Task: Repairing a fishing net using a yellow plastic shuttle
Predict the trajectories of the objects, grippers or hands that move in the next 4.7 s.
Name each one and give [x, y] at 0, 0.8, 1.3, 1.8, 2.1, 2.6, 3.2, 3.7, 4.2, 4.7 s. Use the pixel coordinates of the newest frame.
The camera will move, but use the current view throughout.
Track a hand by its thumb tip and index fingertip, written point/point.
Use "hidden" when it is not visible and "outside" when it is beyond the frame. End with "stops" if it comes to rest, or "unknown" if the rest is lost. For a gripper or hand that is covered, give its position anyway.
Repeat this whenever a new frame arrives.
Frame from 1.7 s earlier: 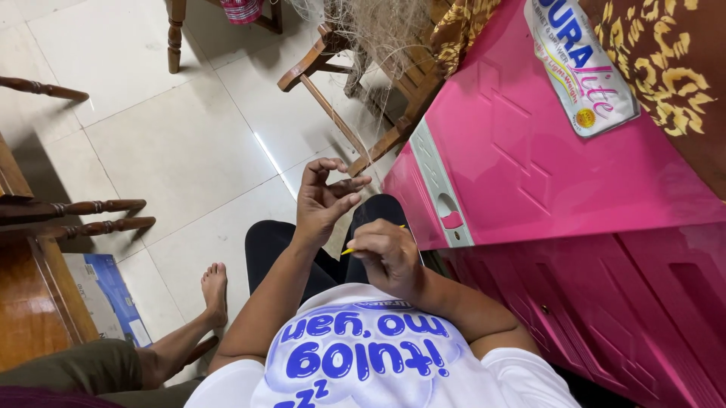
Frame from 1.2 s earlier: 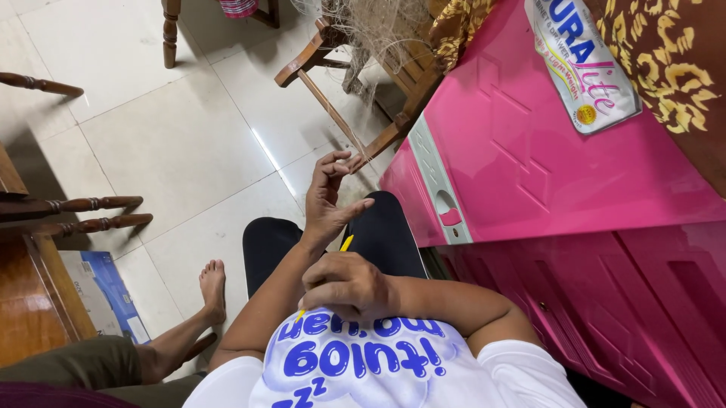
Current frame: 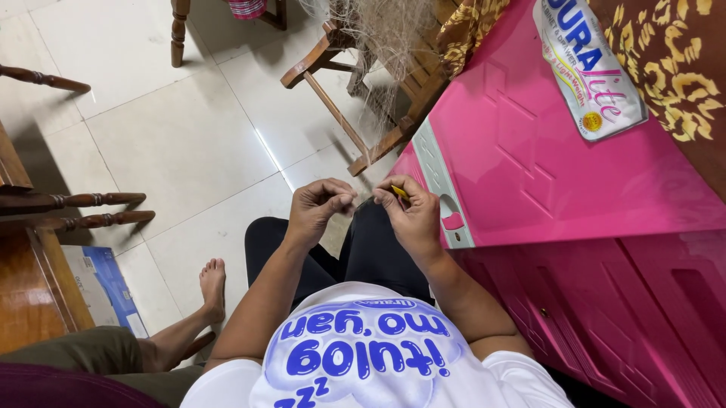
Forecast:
yellow plastic netting shuttle: [400, 194] [408, 198] [421, 195] [407, 196] [399, 197] [433, 196] [342, 137] [338, 133] [331, 172] [292, 225]
left hand: [350, 196]/[348, 195] [334, 192]/[340, 170] [336, 192]/[335, 185] [327, 189]/[324, 192] [321, 186]/[318, 193] [330, 183]/[327, 191] [323, 185]/[321, 196] [323, 185]/[322, 188] [325, 186]/[323, 190] [330, 183]/[328, 187]
right hand: [375, 188]/[380, 188] [386, 189]/[389, 189] [397, 183]/[399, 185] [383, 187]/[386, 188] [375, 193]/[378, 192] [420, 190]/[396, 175] [314, 150]/[312, 157] [329, 145]/[339, 166] [333, 205]/[322, 198] [289, 229]/[286, 226]

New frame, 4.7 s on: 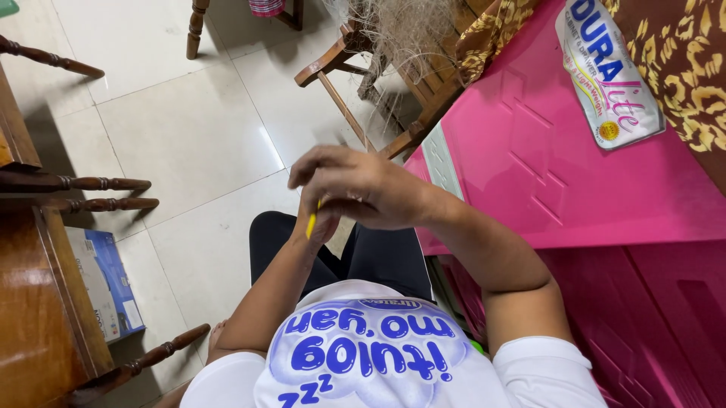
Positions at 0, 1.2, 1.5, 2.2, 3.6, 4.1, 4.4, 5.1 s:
yellow plastic netting shuttle: [315, 213] [336, 147] [337, 143] [327, 148] [391, 177] [388, 172] [360, 182] [390, 207]
left hand: [345, 179]/[343, 183] [334, 181]/[334, 182] [332, 183]/[337, 168] [341, 179]/[342, 172] [340, 177]/[345, 181] [345, 180]/[349, 183] [352, 180]/[356, 183] [343, 165]/[345, 172]
right hand: [312, 217]/[309, 213] [343, 143]/[340, 144] [343, 139]/[339, 139] [337, 145]/[334, 145] [381, 178]/[374, 178] [377, 175]/[371, 177] [354, 188]/[361, 181] [379, 212]/[383, 199]

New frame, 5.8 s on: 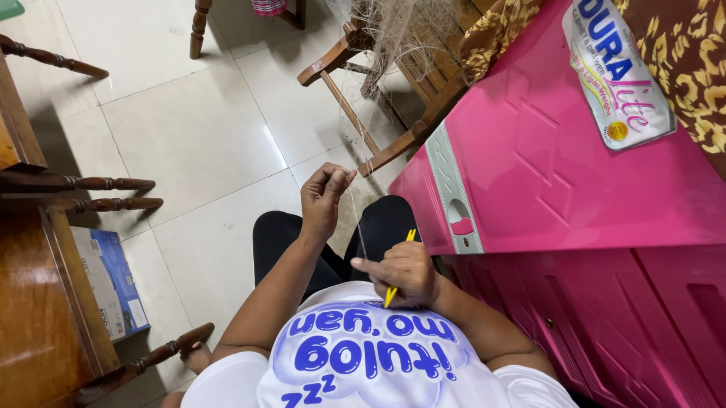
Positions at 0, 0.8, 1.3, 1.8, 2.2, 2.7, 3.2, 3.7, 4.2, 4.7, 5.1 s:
yellow plastic netting shuttle: [399, 269] [410, 263] [380, 253] [382, 246] [376, 187] [392, 180] [385, 186] [413, 218] [469, 213] [484, 200] [500, 205]
left hand: [342, 168]/[348, 173] [343, 177]/[343, 177] [342, 174]/[343, 176] [338, 173]/[339, 175] [340, 176]/[343, 177] [345, 183]/[349, 184] [347, 187]/[354, 189] [343, 181]/[347, 186] [340, 181]/[340, 184] [336, 183]/[333, 186] [347, 187]/[343, 190]
right hand: [374, 275]/[350, 262] [387, 265]/[371, 266] [354, 265]/[361, 263] [354, 255]/[342, 245] [373, 186]/[365, 179] [368, 179]/[365, 178] [363, 189]/[362, 186] [418, 236]/[423, 232] [432, 213]/[427, 198] [452, 193]/[446, 190] [466, 195]/[464, 190]

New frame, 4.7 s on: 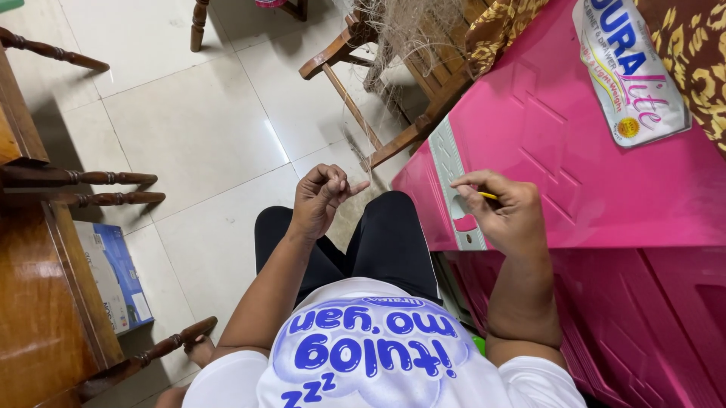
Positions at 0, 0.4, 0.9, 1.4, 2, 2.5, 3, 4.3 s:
yellow plastic netting shuttle: [488, 196] [504, 201] [390, 282] [385, 244] [373, 194] [378, 198] [362, 199] [535, 183]
left hand: [337, 178]/[335, 181] [349, 183]/[345, 185] [357, 182]/[351, 181] [323, 179]/[351, 182] [307, 179]/[354, 190] [294, 175]/[357, 198] [301, 175]/[357, 201] [348, 190]/[354, 194]
right hand: [456, 189]/[449, 186] [470, 191]/[468, 186] [391, 293]/[337, 278] [386, 234]/[361, 243] [376, 188]/[373, 189] [369, 193]/[372, 189] [358, 197]/[356, 189] [476, 179]/[475, 176]

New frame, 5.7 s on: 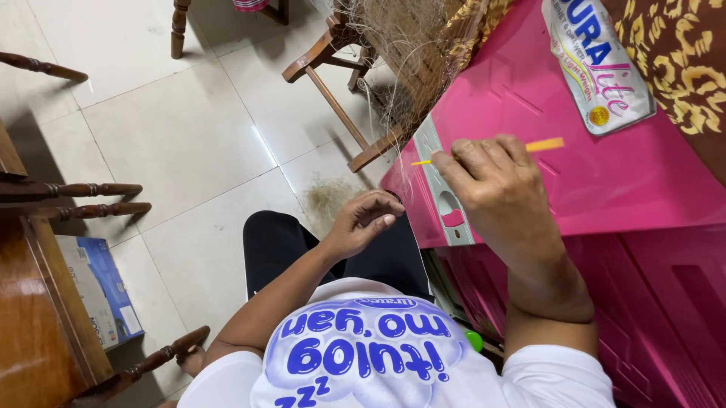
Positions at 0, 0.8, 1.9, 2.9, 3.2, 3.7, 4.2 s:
yellow plastic netting shuttle: [488, 153] [451, 154] [452, 128] [431, 133] [426, 138] [402, 160] [386, 184]
tangled translucent fishing net: [411, 43] [406, 32] [419, 37] [418, 30] [417, 32] [409, 32] [407, 34]
left hand: [393, 214]/[402, 208] [378, 198]/[380, 207] [385, 191]/[394, 195] [398, 199]/[411, 203] [396, 202]/[410, 204] [380, 204]/[383, 197] [361, 203]/[378, 184]
right hand: [456, 152]/[439, 161] [424, 147]/[412, 155] [433, 141]/[439, 156] [415, 144]/[418, 154] [402, 158]/[417, 158] [377, 179]/[382, 171] [368, 192]/[363, 193]

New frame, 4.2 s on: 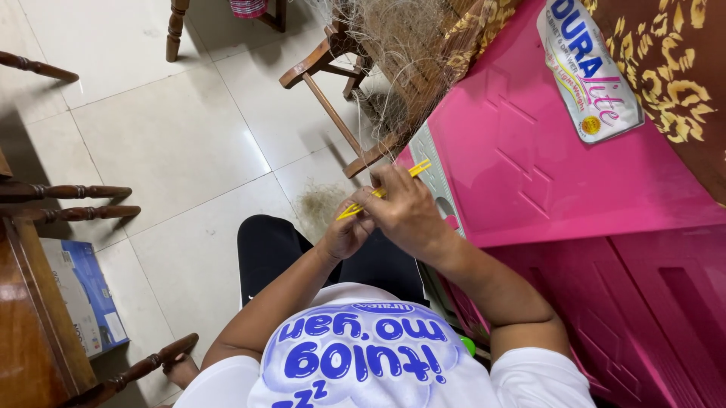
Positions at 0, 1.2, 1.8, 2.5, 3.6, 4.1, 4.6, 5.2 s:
yellow plastic netting shuttle: [383, 190] [339, 271] [366, 195] [355, 218] [352, 253] [344, 263] [345, 276] [348, 272]
left hand: [357, 210]/[374, 191] [305, 181]/[341, 194] [319, 187]/[339, 196] [304, 179]/[340, 199] [345, 179]/[346, 196] [338, 184]/[337, 196] [355, 186]/[354, 188] [356, 193]/[354, 179]
right hand: [365, 199]/[360, 199] [337, 277]/[304, 284] [369, 206]/[365, 188] [348, 216]/[349, 213] [345, 255]/[330, 231] [315, 266]/[296, 250] [311, 289]/[289, 277] [321, 291]/[295, 280]

